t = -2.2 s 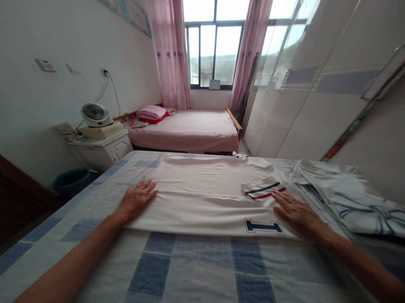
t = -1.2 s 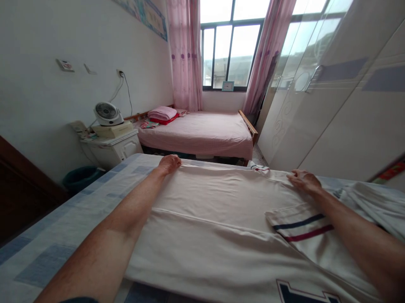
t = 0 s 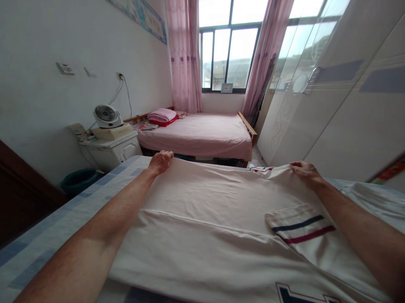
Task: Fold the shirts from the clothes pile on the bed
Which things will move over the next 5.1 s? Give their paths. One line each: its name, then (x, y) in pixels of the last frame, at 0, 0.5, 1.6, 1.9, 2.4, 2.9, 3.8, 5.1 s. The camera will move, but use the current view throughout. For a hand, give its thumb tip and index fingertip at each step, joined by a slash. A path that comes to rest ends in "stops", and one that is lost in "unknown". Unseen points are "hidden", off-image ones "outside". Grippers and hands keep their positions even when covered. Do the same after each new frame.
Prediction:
white OKI lettered T-shirt: (225, 227) (246, 259) (247, 287) outside (256, 290) (238, 251) (242, 271) (234, 259)
left hand: (171, 158)/(172, 160) (143, 171)/(147, 170) (123, 229)/(145, 207) (131, 215)/(137, 213) (152, 211)/(158, 206) (195, 207)/(196, 194) (292, 228)/(286, 209) (314, 282)/(297, 239)
right hand: (291, 166)/(290, 165) (365, 197)/(350, 176) (372, 273)/(358, 254) outside/(390, 265) outside/(384, 254) (338, 217)/(336, 220) (369, 265)/(368, 270) (311, 254)/(297, 226)

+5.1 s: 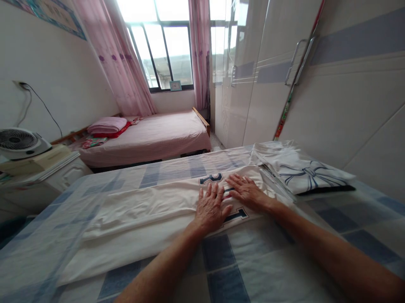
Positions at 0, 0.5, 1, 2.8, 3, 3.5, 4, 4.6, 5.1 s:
white OKI lettered T-shirt: (184, 212) (184, 212) (184, 212) (193, 212) (197, 208) (222, 202) (233, 196) stops
left hand: (232, 204)/(225, 187) (234, 207)/(223, 187) (172, 199)/(169, 188) (102, 220)/(110, 212) (108, 213)/(114, 205) (219, 166)/(219, 156) (223, 196)/(227, 191) (212, 208)/(211, 194) (229, 221)/(225, 197)
right hand: (231, 191)/(226, 180) (242, 184)/(242, 173) (237, 185)/(234, 174) (198, 200)/(196, 184) (192, 206)/(189, 194) (260, 168)/(249, 173) (254, 180)/(247, 175) (261, 178)/(260, 165) (229, 176)/(230, 168)

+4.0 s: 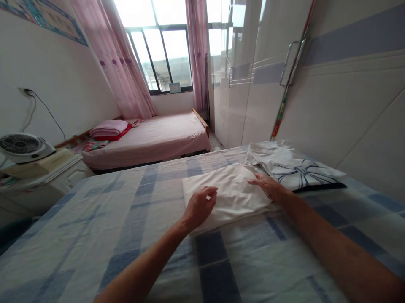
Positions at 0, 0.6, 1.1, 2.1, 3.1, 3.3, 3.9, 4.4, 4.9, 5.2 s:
white OKI lettered T-shirt: (227, 195) (225, 196) (225, 196) (226, 199) (194, 206) (197, 208) (211, 201) (181, 138) (189, 192) (189, 201)
left hand: (216, 195)/(221, 190) (206, 207)/(206, 194) (223, 219)/(220, 197) (198, 194)/(199, 198) (168, 195)/(169, 185) (174, 190)/(176, 182) (198, 226)/(195, 202) (158, 134)/(164, 129) (178, 219)/(190, 208) (171, 239)/(187, 227)
right hand: (247, 179)/(241, 175) (255, 177)/(253, 165) (225, 176)/(226, 169) (234, 174)/(230, 168) (203, 179)/(196, 177) (190, 194)/(186, 186) (201, 177)/(197, 175) (203, 117)/(203, 111) (220, 193)/(218, 190) (226, 203)/(222, 200)

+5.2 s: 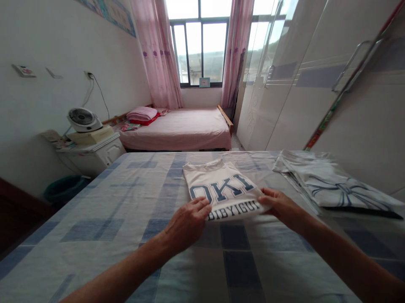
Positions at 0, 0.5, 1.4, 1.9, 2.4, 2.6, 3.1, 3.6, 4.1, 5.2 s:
white OKI lettered T-shirt: (221, 190) (221, 204) stops
left hand: (202, 218)/(216, 212) (193, 183)/(191, 186) (200, 176)/(197, 172) unknown
right hand: (255, 201)/(250, 197) (239, 187)/(239, 186) (232, 180)/(229, 167) (238, 182)/(231, 170) (239, 180)/(233, 170) (229, 184)/(224, 173) (237, 198)/(232, 187) (246, 205)/(238, 197) (236, 220)/(230, 203) (237, 181)/(241, 175)

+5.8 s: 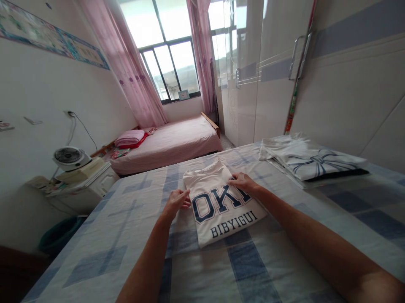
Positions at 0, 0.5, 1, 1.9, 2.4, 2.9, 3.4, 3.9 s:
white OKI lettered T-shirt: (220, 200) (219, 202) (220, 200) (275, 151) (305, 158) (312, 159) stops
left hand: (193, 189)/(189, 197) (195, 189)/(191, 198) (190, 182)/(200, 190) (260, 144)/(266, 138) (299, 168)/(293, 164) (336, 182)/(325, 172) (226, 187)/(228, 186) (182, 193)/(181, 188)
right hand: (229, 183)/(233, 184) (227, 180)/(224, 181) (225, 171)/(217, 174) (305, 132)/(297, 125) (333, 154)/(330, 150) (351, 152)/(346, 146) (295, 163)/(295, 152) (246, 183)/(244, 174)

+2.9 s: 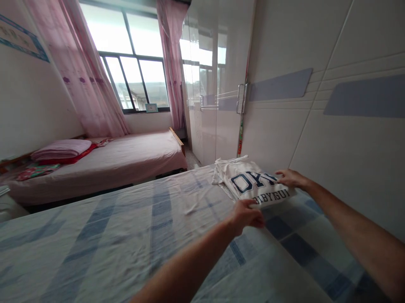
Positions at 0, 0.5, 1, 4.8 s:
left hand: (265, 213)/(258, 200) (167, 226)/(172, 222) (107, 241)/(109, 231) unknown
right hand: (276, 178)/(274, 172) (239, 190)/(240, 178) (194, 215)/(194, 203) (137, 216)/(142, 210)

